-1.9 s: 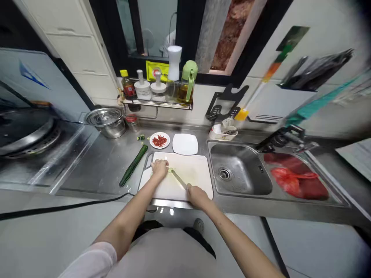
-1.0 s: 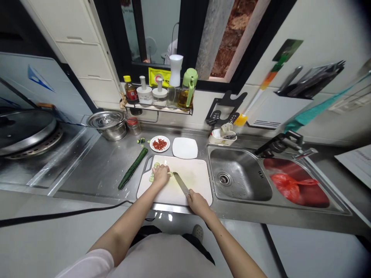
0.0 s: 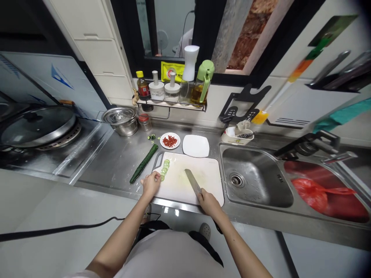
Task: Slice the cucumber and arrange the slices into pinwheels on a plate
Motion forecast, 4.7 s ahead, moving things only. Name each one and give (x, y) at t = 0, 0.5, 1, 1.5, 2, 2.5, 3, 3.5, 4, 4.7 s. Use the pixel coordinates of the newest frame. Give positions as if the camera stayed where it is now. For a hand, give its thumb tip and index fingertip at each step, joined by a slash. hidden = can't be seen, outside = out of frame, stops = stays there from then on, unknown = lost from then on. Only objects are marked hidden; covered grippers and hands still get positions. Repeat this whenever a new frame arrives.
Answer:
cleaver with black handle: (197, 188) (198, 188) (219, 189) (217, 183) stops
white square plate: (196, 146) (196, 146) (196, 146) (196, 146) (196, 146) (197, 146) (195, 155) (188, 171) (187, 174) (186, 174)
left hand: (159, 178)/(160, 176) (159, 178)/(161, 177) (169, 177)/(170, 175) (181, 162)/(181, 159) (184, 151)/(182, 148) (183, 152)/(184, 149) (178, 164)/(178, 159) (170, 180)/(170, 175) (168, 183)/(169, 177) (167, 180)/(166, 176)
right hand: (200, 193)/(200, 196) (201, 194)/(201, 194) (220, 184)/(218, 188) (219, 183)/(222, 183) (217, 158)/(219, 156) (210, 153)/(209, 153) (210, 164)/(212, 164) (203, 182)/(204, 181) (202, 185)/(203, 184) (204, 183)/(205, 181)

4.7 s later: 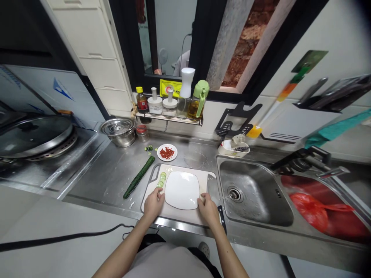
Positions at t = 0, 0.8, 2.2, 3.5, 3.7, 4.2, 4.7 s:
thin cucumber slice: hidden (154, 194) (177, 186) (178, 184) stops
left hand: (162, 194)/(162, 190) (156, 192)/(154, 192) (179, 185)/(175, 179) (178, 185)/(176, 189) stops
right hand: (200, 199)/(201, 196) (198, 202)/(196, 199) (179, 186)/(177, 188) (183, 190)/(179, 187) (184, 189)/(179, 187) (183, 189)/(179, 187) (182, 189)/(179, 190)

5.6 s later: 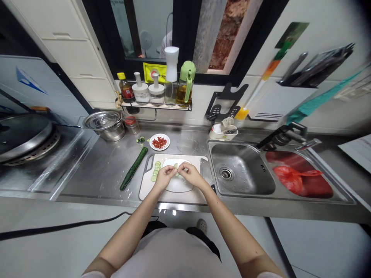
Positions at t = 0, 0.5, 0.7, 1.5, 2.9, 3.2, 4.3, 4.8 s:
left hand: (178, 170)/(176, 170) (179, 166)/(177, 168) (177, 166)/(176, 167) (176, 163)/(177, 163) (177, 163)/(177, 162) (175, 161)/(176, 161) (153, 180)/(151, 178) (154, 178)/(153, 177)
right hand: (179, 169)/(179, 172) (180, 167)/(179, 169) (180, 165)/(180, 168) (179, 166)/(178, 167) (179, 168)/(178, 166) (181, 166)/(180, 164) (195, 183)/(193, 181) (191, 183)/(189, 182)

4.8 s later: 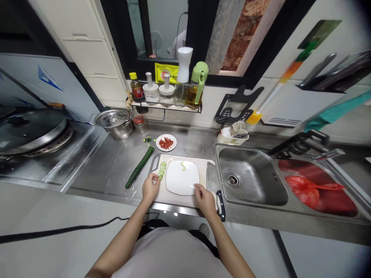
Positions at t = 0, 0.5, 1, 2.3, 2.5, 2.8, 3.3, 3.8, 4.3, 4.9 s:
thin cucumber slice: (158, 178) (179, 174) (184, 171) (187, 169) (186, 170) (187, 170) (184, 170) stops
left hand: (159, 178)/(158, 177) (178, 172)/(177, 169) (182, 169)/(182, 170) (182, 168)/(184, 168) (182, 169)/(183, 168) (180, 165)/(181, 162) (184, 169)/(181, 160) (182, 166)/(180, 161) (180, 166)/(180, 165) (180, 165)/(181, 166)
right hand: (197, 188)/(194, 185) (184, 172)/(181, 170) (186, 168)/(185, 171) (187, 167)/(187, 169) (186, 167)/(186, 170) (187, 166)/(187, 169) (185, 169)/(186, 173) (183, 167)/(186, 170) (186, 164)/(186, 166) (187, 163)/(186, 164)

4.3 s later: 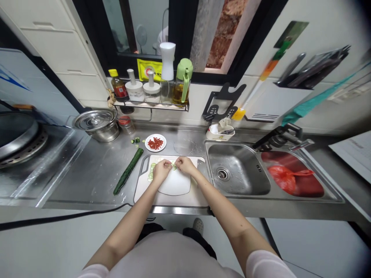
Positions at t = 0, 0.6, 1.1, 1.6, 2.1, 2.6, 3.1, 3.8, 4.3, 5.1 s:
left hand: (171, 166)/(170, 165) (170, 165)/(172, 165) (171, 165)/(171, 165) (173, 164)/(172, 164) (173, 164)/(172, 163) (173, 164)/(171, 163) (173, 164)/(172, 163) (160, 167)/(159, 166) (148, 178)/(147, 176) (149, 180)/(148, 179)
right hand: (177, 163)/(176, 165) (177, 162)/(177, 163) (177, 162)/(177, 162) (177, 166)/(178, 167) (177, 167)/(178, 168) (178, 164)/(180, 166) (178, 165)/(180, 165) (184, 171)/(185, 174) (188, 182)/(188, 186) (183, 185)/(184, 189)

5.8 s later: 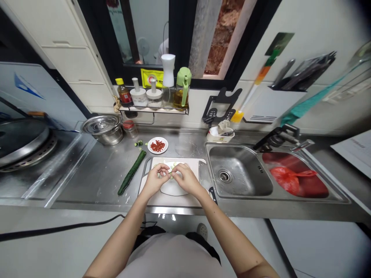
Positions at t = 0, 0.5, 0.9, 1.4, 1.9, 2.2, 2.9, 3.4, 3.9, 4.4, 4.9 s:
thin cucumber slice: (170, 175) (174, 173) (176, 172) (178, 174) (184, 179) stops
left hand: (171, 173)/(169, 169) (172, 171)/(172, 171) (174, 170)/(173, 171) (173, 172)/(174, 171) (183, 177)/(182, 176) (184, 178)/(184, 174) stops
right hand: (173, 172)/(172, 175) (177, 170)/(175, 173) (178, 169)/(178, 172) (178, 171)/(177, 173) (187, 178)/(186, 181) (189, 179)/(188, 181) (189, 181)/(187, 180) stops

